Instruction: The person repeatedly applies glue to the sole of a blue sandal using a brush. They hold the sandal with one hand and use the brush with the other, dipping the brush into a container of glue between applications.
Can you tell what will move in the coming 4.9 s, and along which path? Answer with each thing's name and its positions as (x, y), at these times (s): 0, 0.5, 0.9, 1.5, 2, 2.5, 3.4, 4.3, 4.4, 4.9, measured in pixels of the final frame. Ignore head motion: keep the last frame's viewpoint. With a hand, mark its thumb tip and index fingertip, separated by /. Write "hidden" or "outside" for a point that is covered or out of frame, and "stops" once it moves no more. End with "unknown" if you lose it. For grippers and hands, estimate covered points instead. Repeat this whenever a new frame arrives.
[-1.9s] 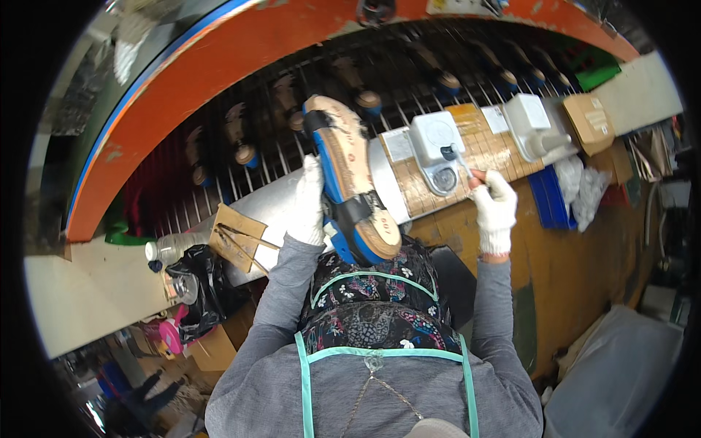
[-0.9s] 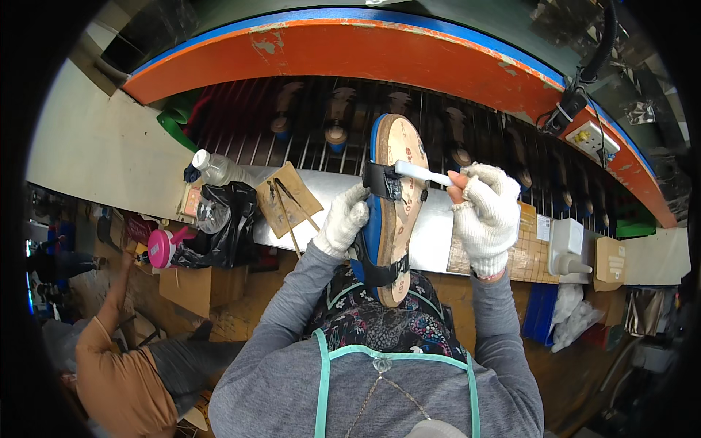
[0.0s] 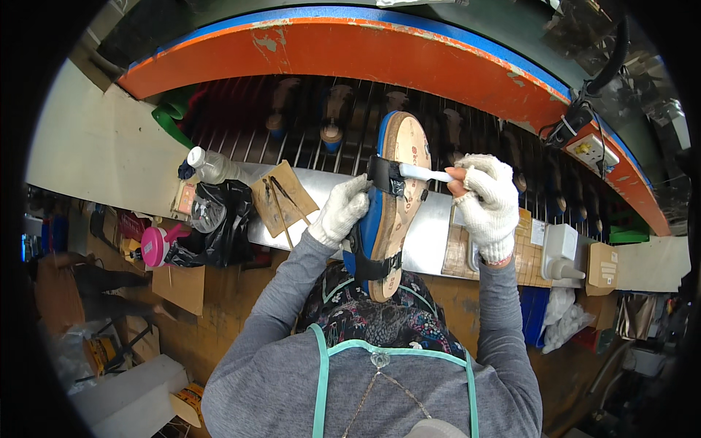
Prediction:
white glue brush: (423, 173) (437, 186) (411, 209) (405, 180) (408, 235) (418, 242) (411, 251) (394, 236) (408, 220) (427, 199)
black-strapped sandal on blue last: (389, 206) (391, 206) (382, 204) (378, 208) (371, 196) (367, 200) (367, 216) (390, 253) (382, 245) (348, 178)
left hand: (362, 200)/(379, 179) (358, 178)/(391, 179) (348, 176)/(382, 177) (348, 188)/(373, 178) (339, 169)/(366, 170) (337, 170)/(366, 171) (340, 179)/(365, 183) (376, 252)/(403, 248) (375, 257)/(396, 245) (306, 180)/(302, 170)
right hand: (450, 190)/(450, 173) (453, 205)/(455, 196) (433, 229)/(432, 219) (436, 198)/(438, 191) (436, 247)/(437, 237) (438, 252)/(437, 243) (437, 254)/(435, 241) (418, 213)/(411, 204) (439, 199)/(432, 189) (407, 227)/(400, 218)

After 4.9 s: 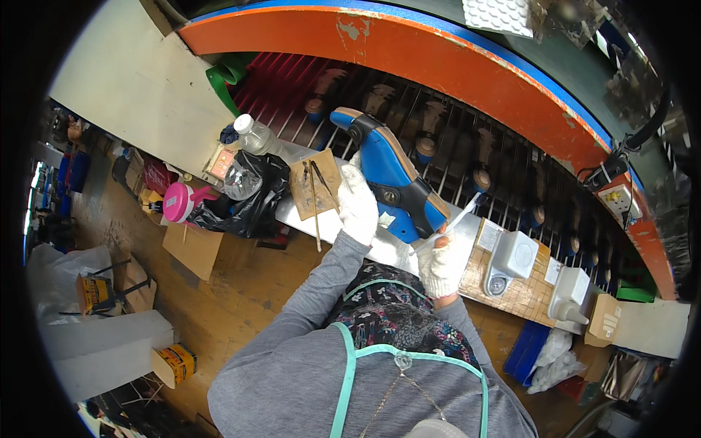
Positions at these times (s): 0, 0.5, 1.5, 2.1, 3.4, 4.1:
white glue brush: (462, 215) (444, 172) (298, 67) (308, 95) (316, 87) (321, 142)
black-strapped sandal on blue last: (392, 177) (375, 160) (284, 76) hidden hidden hidden
left hand: (352, 170)/(349, 160) (323, 173)/(327, 161) (221, 201)/(231, 209) (247, 180)/(253, 214) (252, 215)/(273, 235) (297, 197)/(298, 232)
right hand: (438, 237)/(432, 228) (426, 187)/(422, 172) (278, 91)/(294, 79) (292, 114)/(305, 112) (301, 105)/(307, 111) (302, 178)/(319, 179)

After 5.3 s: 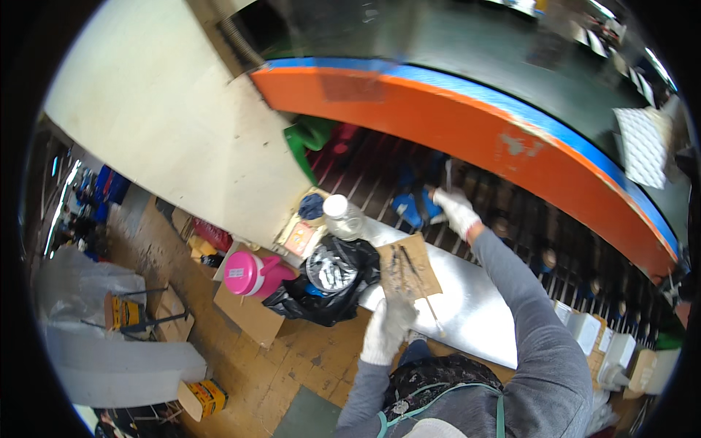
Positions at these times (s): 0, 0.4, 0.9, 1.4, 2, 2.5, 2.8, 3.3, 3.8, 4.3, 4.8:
white glue brush: (448, 177) (571, 316) (558, 364) (555, 360) (587, 360) (606, 360) (627, 332) (611, 346) (596, 369) (609, 351) (593, 361)
black-strapped sandal on blue last: (414, 199) (504, 347) (543, 336) (520, 340) (591, 385) (616, 391) (613, 386) (612, 388) (610, 379) (602, 380) (601, 379)
left hand: (377, 301)/(400, 295) (473, 339)/(479, 324) (533, 386)/(530, 310) (532, 331)/(523, 309) (572, 351)/(588, 353) (585, 359)/(598, 366) (575, 359)/(589, 366) (577, 354)/(593, 362) (578, 346)/(593, 354) (567, 349)/(584, 359) (572, 347)/(588, 356)
right hand: (431, 193)/(430, 192) (555, 335)/(548, 327) (559, 376)/(561, 376) (555, 372)/(559, 370) (584, 376)/(588, 371) (604, 375)/(607, 367) (619, 354)/(628, 348) (616, 359)/(624, 354) (601, 376)/(606, 370) (610, 366)/(620, 363) (601, 371)/(606, 364)

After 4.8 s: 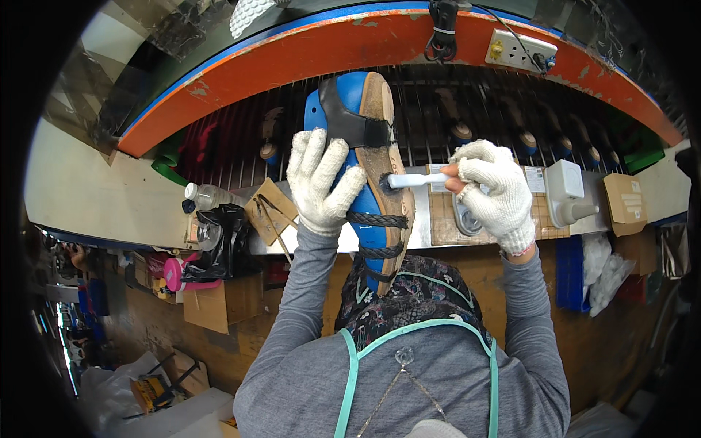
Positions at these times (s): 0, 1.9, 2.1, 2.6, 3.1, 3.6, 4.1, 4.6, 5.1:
white glue brush: (417, 180) (432, 215) (431, 187) (437, 206) (440, 197) (439, 166) (446, 183) (485, 227) (482, 233)
black-strapped sandal on blue last: (369, 178) (379, 185) (378, 176) (383, 177) (396, 185) (416, 178) (419, 197) (375, 210) (347, 213)
left hand: (359, 177)/(365, 171) (374, 183)/(363, 156) (373, 174)/(362, 147) (374, 175)/(363, 146) (387, 180)/(373, 151) (427, 227)/(415, 178) (430, 255)/(438, 206) (321, 201)/(348, 170) (305, 206)/(354, 188)
right hand: (452, 187)/(450, 175) (447, 235)/(446, 231) (448, 207)/(449, 202) (454, 227)/(453, 222) (453, 213)/(451, 203) (455, 181)/(453, 169) (464, 196)/(459, 182) (496, 239)/(499, 239) (489, 242)/(487, 243)

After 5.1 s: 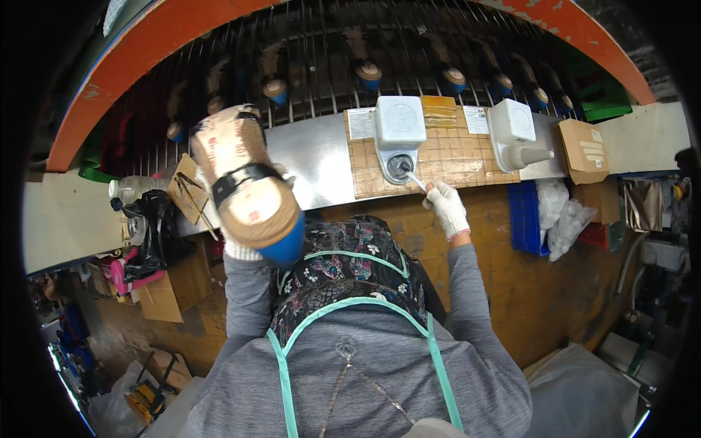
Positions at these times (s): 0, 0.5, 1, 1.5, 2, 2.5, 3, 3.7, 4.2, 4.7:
white glue brush: (416, 181) (378, 134) (315, 89) (313, 127) (328, 150) (303, 121) (324, 168) (328, 177) (312, 170) (310, 155)
black-strapped sandal on blue last: (248, 181) (313, 150) (289, 157) (265, 154) (273, 152) (264, 153) (249, 146) (243, 167) (241, 170) (256, 186)
left hand: (202, 182)/(252, 151) (290, 162)/(306, 122) (284, 175)/(291, 132) (239, 159)/(281, 121) (243, 149)/(279, 122) (243, 151)/(268, 118) (228, 138)/(257, 111) (228, 154)/(241, 139) (222, 152)/(245, 140) (260, 150)/(303, 130)
right hand: (425, 190)/(423, 191) (402, 153)/(407, 139) (349, 102)/(352, 92) (344, 119)/(341, 109) (353, 165)/(354, 160) (332, 131)/(335, 118) (351, 166)/(353, 153) (353, 183)/(356, 173) (334, 174)/(333, 162) (329, 156)/(324, 140)

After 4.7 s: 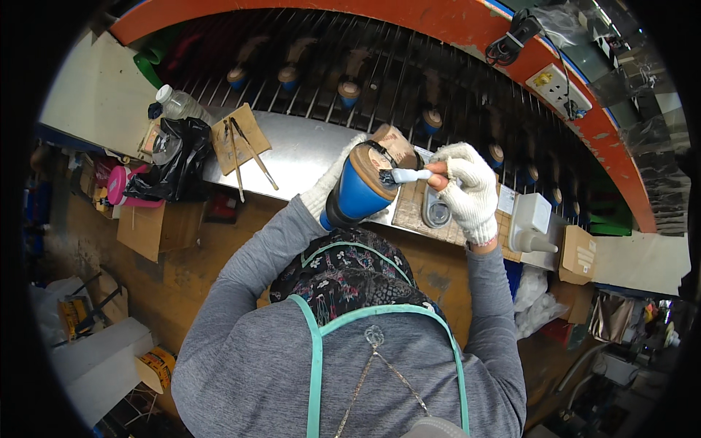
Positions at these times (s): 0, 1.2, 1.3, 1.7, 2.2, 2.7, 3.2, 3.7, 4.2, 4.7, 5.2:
white glue brush: (411, 175) (418, 118) (403, 108) (292, 46) (224, 48) (217, 55) (259, 52) (383, 146) (444, 224) (441, 228) (485, 192)
black-strapped sandal on blue last: (369, 178) (322, 114) (309, 110) (254, 62) (206, 51) (195, 65) (195, 65) (195, 65) hidden hidden hidden
black-strapped sandal on blue last: hidden hidden hidden hidden hidden hidden (244, 75) (303, 179) (287, 129) (295, 141) (414, 166)
left hand: (379, 149)/(405, 150) (297, 120)/(304, 109) (289, 122)/(294, 113) (261, 159)/(277, 160) (255, 171)/(268, 173) (258, 169)/(270, 169) (242, 160)/(259, 160) (279, 184)/(310, 170) (284, 155)/(273, 108) (340, 153)/(326, 127) (406, 155)/(414, 140)
right hand: (426, 184)/(428, 170) (365, 157)/(388, 129) (362, 143)/(376, 119) (282, 42)/(283, 45) (203, 64)/(221, 55) (211, 77)/(223, 65) (246, 69)/(255, 69) (380, 166)/(381, 160) (448, 239)/(451, 239) (448, 236)/(445, 236) (496, 220)/(507, 212)

